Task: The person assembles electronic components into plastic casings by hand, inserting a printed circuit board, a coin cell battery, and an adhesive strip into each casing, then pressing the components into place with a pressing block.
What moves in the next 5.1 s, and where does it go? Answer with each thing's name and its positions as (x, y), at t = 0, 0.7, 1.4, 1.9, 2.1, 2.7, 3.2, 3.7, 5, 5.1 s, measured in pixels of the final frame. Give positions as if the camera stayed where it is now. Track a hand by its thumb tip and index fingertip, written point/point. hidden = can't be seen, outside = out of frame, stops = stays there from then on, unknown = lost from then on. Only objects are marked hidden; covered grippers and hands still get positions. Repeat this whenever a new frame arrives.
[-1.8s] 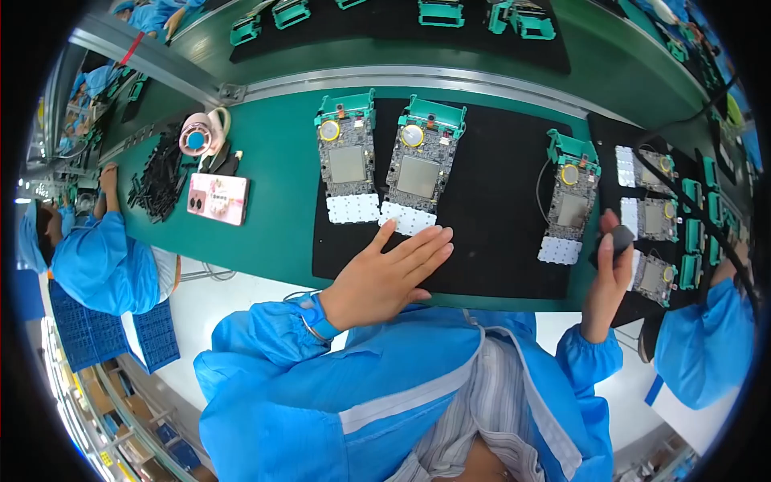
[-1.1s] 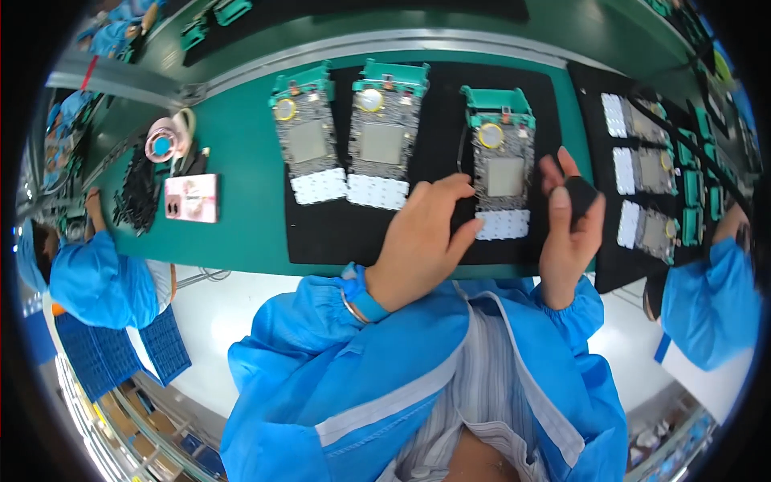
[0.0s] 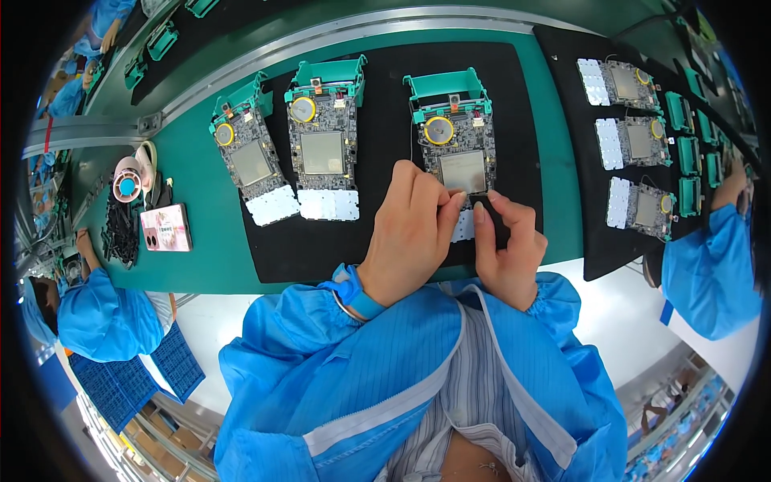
black pressing block: (488, 211) (549, 190) (494, 182) (498, 180) (500, 195) (526, 194) (510, 146) (487, 178) (490, 219) (486, 215)
circuit board with green casing: (457, 154) (476, 195) (465, 196) (465, 206) (460, 209) (466, 203) (469, 200) (473, 164) stops
left hand: (457, 199)/(440, 199) (422, 208)/(470, 144) (440, 181)/(457, 148) (428, 187)/(462, 164) (423, 190)/(456, 172) (439, 208)/(468, 153) (438, 185)/(458, 147) (426, 195)/(441, 163) (445, 201)/(451, 213) (446, 201)/(452, 211)
right hand: (475, 211)/(490, 196) (504, 235)/(512, 202) (492, 194)/(494, 157) (500, 185)/(510, 148) (489, 187)/(498, 171) (517, 227)/(516, 203) (483, 170)/(497, 168) (459, 207)/(472, 199) (477, 213)/(493, 193) (469, 211)/(485, 192)

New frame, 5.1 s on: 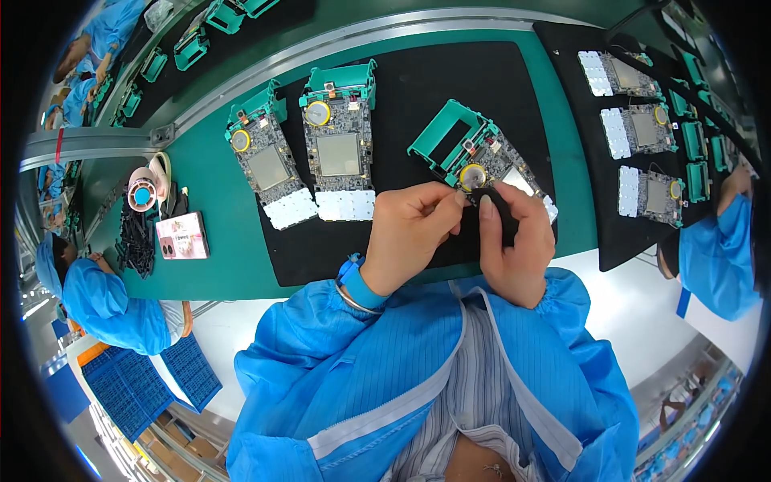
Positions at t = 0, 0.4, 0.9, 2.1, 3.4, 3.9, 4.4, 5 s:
black pressing block: (498, 210) (496, 210) (497, 209) (505, 221) (512, 207) (509, 203) (529, 173) (514, 179)
circuit board with green casing: (487, 164) (488, 164) (487, 164) (493, 167) (474, 163) (474, 160) (475, 183) (472, 186)
left hand: (458, 199)/(465, 209) (460, 198)/(466, 210) (459, 196)/(463, 210) (477, 196)/(468, 211) (468, 183)/(448, 194) (468, 180)/(450, 191) (449, 180)/(439, 170) (480, 150)/(477, 134)
right hand: (481, 207)/(495, 187) (481, 206)/(493, 190) (481, 203)/(492, 187) (493, 219)/(505, 198) (523, 229)/(514, 211) (507, 233)/(498, 220) (528, 164)/(531, 156) (499, 171)/(511, 165)

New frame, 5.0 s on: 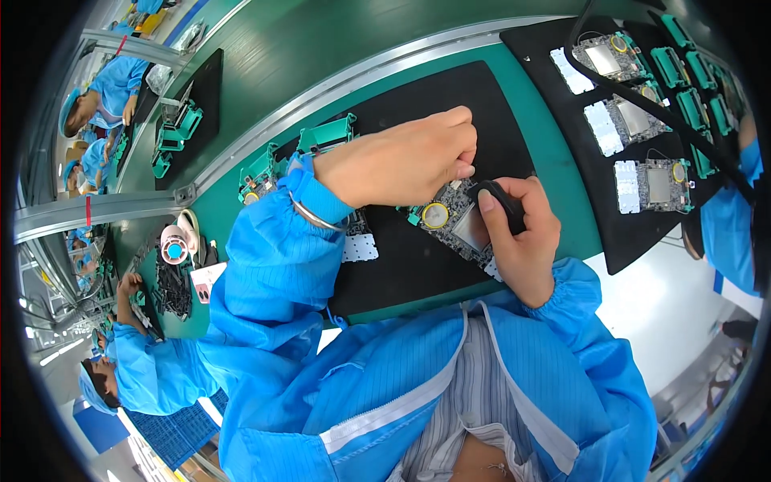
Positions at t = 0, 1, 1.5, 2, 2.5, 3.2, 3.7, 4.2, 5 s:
black pressing block: (500, 202) (496, 162) (476, 176) (547, 212) (658, 231) (663, 175) (577, 171) (561, 202) (503, 206)
circuit board with green casing: (458, 217) (471, 217) (446, 167) (435, 123) outside outside stops
circuit board with green casing: (335, 163) (335, 163) (335, 163) (335, 163) (252, 30) outside stops
circuit board with green casing: (259, 181) (259, 181) (259, 181) (259, 181) (219, 57) (249, 15) stops
black foam mat: (404, 199) (404, 199) (404, 199) (383, 185) (301, 24) (218, 48) stops
black foam mat: (614, 133) (614, 133) (614, 133) (614, 133) (614, 124) (555, 132) (454, 160) stops
circuit board with green casing: (600, 60) (600, 60) (600, 60) (600, 60) (597, 60) (502, 100) (461, 194) (460, 175) (447, 175)
circuit board with green casing: (629, 118) (629, 118) (629, 118) (629, 118) (632, 114) (567, 121) (511, 155) (525, 116) (515, 104)
circuit board with green casing: (655, 186) (655, 186) (655, 186) (655, 186) (657, 185) (634, 140) (569, 94) (570, 80) (570, 80)
left hand: (463, 180)/(456, 166) (457, 170)/(482, 137) (260, 225)/(235, 205) (364, 290)/(287, 240) (273, 84)/(240, 83) (452, 151)/(428, 140) (469, 249)/(446, 235) (477, 235)/(452, 207) (466, 210)/(453, 218)
right hand: (484, 198)/(495, 189) (488, 170)/(496, 162) (456, 168)/(459, 167) (539, 198)/(539, 180) (662, 227)/(672, 208) (669, 166)/(658, 162) (575, 168)/(579, 161) (551, 200)/(556, 191) (490, 206)/(492, 188)

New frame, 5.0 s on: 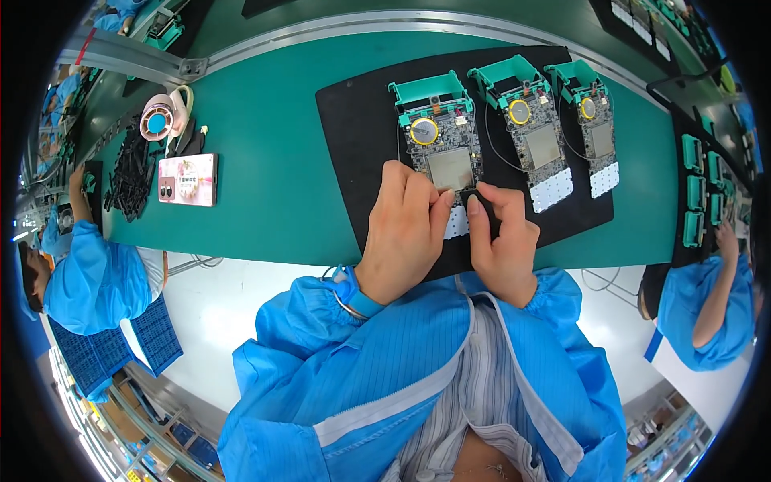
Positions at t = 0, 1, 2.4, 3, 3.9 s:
black pressing block: (483, 207) (488, 112) (486, 190) (450, 184) (485, 133)
circuit board with green casing: (443, 157) (463, 151) (489, 181) (457, 156) (466, 178)
left hand: (448, 195)/(432, 196) (426, 174)/(452, 122) (416, 176)/(441, 159) (417, 177)/(444, 120) (412, 176)/(444, 133)
right hand: (471, 202)/(480, 186) (450, 155)/(464, 139) (474, 189)/(476, 168) (464, 222)/(457, 197) (466, 156)/(479, 151)

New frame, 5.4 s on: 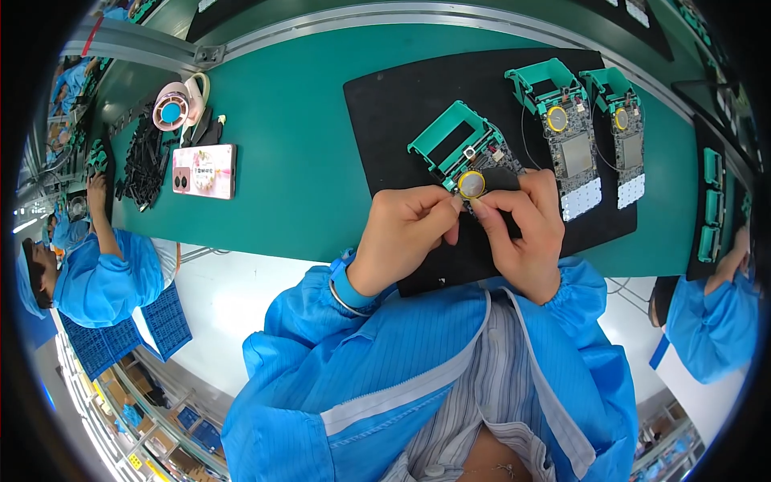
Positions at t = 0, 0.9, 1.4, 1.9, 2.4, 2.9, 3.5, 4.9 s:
black pressing block: (502, 184) (500, 224) (493, 218) (520, 201) (498, 220) (551, 217) (492, 210) (511, 165)
circuit board with green casing: (484, 166) (487, 167) (482, 167) (483, 166) (485, 166) (466, 162) (466, 162) (478, 180)
left hand: (457, 199)/(458, 225) (455, 199)/(459, 217) (457, 198)/(459, 218) (466, 198)/(458, 226) (472, 198)/(461, 217) (446, 166)/(437, 184) (457, 178)/(442, 186) (478, 134)/(479, 119)
right hand: (478, 206)/(488, 200) (483, 210)/(492, 187) (478, 208)/(487, 190) (486, 220)/(502, 219) (487, 222)/(499, 199) (535, 216)/(539, 191) (505, 235)/(494, 213) (511, 155)/(518, 136)

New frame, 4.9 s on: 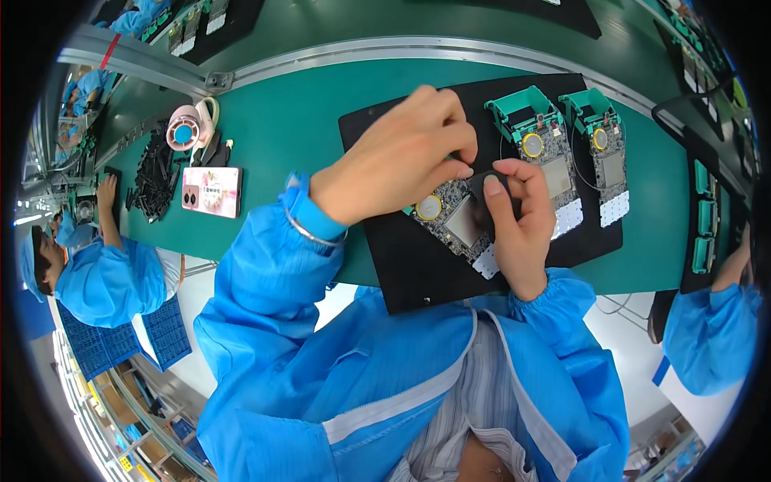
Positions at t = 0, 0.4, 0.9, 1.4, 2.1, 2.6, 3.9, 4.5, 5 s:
black pressing block: (492, 195) (486, 199) (485, 179) (587, 196) (547, 212) (559, 249) (566, 218) (545, 224) (556, 231)
circuit board with green casing: (455, 211) (455, 217) (453, 218) (447, 205) (400, 193) stops
circuit board with green casing: (543, 159) (543, 159) (543, 159) (543, 159) (529, 186) (517, 195) (531, 238) (533, 240) (526, 246)
left hand: (458, 168)/(458, 154) (452, 178)/(453, 165) (451, 178)/(468, 156) (494, 226)/(494, 190) (503, 240)/(503, 215) (517, 238)/(501, 240) (498, 222)/(520, 191) (497, 221)/(519, 194) (484, 230)/(517, 213)
right hand: (491, 186)/(498, 168) (476, 190)/(485, 174) (477, 179)/(485, 170) (590, 186)/(591, 179) (552, 197)/(550, 193) (545, 238)/(555, 225) (548, 218)/(555, 194) (545, 223)/(547, 200) (544, 227)/(554, 207)

